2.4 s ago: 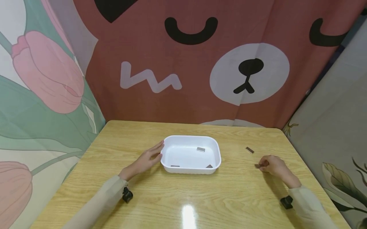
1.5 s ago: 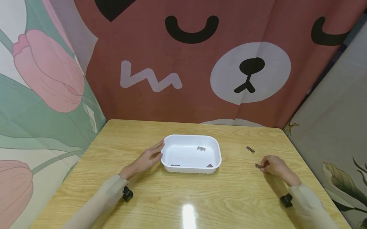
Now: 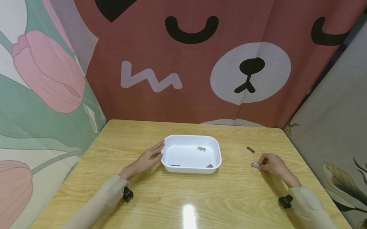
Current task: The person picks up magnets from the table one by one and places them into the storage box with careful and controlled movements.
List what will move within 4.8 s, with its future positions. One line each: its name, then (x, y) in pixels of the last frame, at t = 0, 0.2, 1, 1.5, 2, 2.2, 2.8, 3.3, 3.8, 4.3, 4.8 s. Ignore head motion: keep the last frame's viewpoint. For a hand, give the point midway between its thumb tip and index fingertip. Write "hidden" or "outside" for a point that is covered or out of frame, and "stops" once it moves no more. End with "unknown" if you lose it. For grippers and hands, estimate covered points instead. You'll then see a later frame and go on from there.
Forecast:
rectangular silver magnet: (256, 165) (254, 165) (250, 163) (247, 162) (244, 159) (244, 158) (241, 155) (240, 153) (239, 152) (237, 151) (236, 149)
right hand: (261, 167) (260, 167) (256, 165) (252, 164) (250, 161) (249, 160) (247, 157) (246, 155) (244, 154) (243, 152) (241, 150)

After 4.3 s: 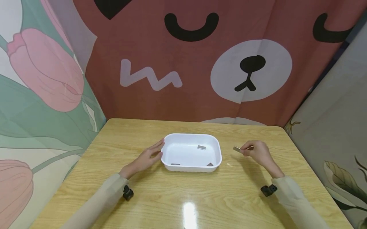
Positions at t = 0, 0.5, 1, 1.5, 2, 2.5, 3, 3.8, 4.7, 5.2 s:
rectangular silver magnet: (237, 149) (236, 147) (236, 145) (234, 143) (231, 141) (227, 140) (224, 140) (217, 141) (212, 143) (210, 145)
right hand: (243, 151) (241, 149) (242, 146) (240, 144) (236, 143) (233, 142) (229, 141) (223, 142) (217, 145) (215, 147)

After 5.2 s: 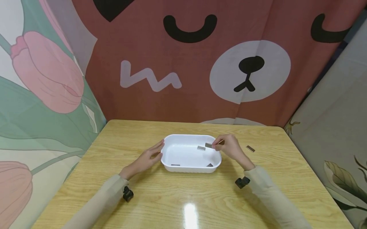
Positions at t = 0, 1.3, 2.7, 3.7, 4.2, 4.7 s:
rectangular silver magnet: (209, 146) (202, 149) (196, 153) (193, 157) stops
right hand: (215, 147) (207, 150) (201, 153) (197, 157) stops

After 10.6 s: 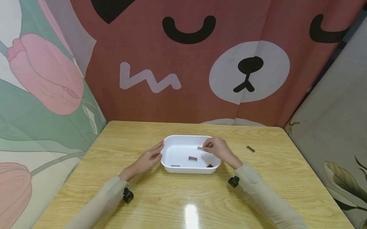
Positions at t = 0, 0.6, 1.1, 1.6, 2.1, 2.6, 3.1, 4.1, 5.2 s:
right hand: (205, 149) (209, 146) (212, 145) (216, 143) (221, 143) (226, 143) (229, 144) (238, 146) (249, 147)

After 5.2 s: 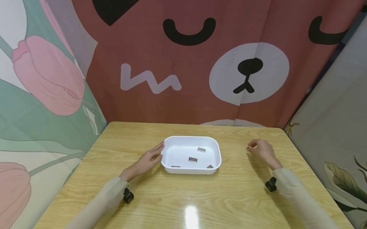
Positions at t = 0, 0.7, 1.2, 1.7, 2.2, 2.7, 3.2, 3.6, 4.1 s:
right hand: (249, 147) (253, 150) (251, 153) stops

